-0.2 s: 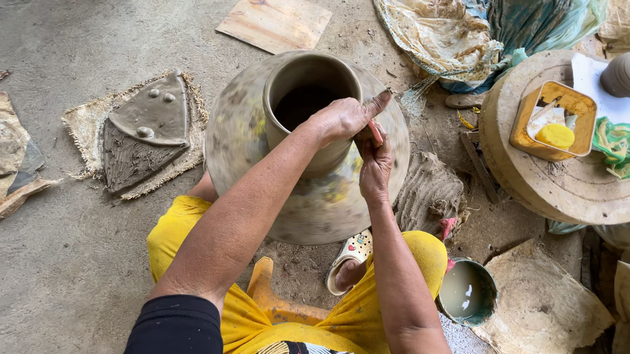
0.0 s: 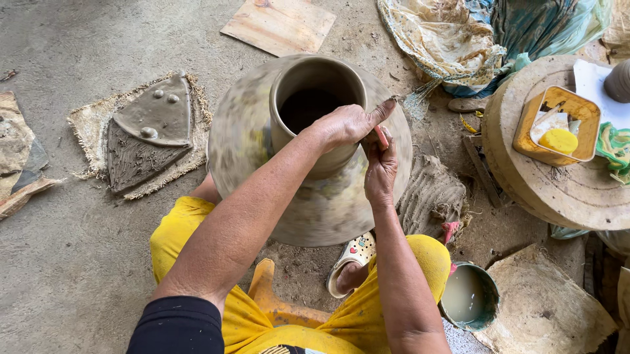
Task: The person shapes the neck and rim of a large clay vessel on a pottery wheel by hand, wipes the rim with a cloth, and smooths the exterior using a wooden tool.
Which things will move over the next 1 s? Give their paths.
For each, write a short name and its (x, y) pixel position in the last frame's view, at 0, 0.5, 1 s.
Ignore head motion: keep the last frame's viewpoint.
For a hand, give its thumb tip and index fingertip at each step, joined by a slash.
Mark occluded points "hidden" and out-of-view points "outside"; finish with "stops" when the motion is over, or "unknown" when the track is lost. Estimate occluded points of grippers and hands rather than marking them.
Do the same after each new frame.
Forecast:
left hand: (395, 103)/(380, 141) (397, 107)/(377, 139) (394, 117)/(381, 148)

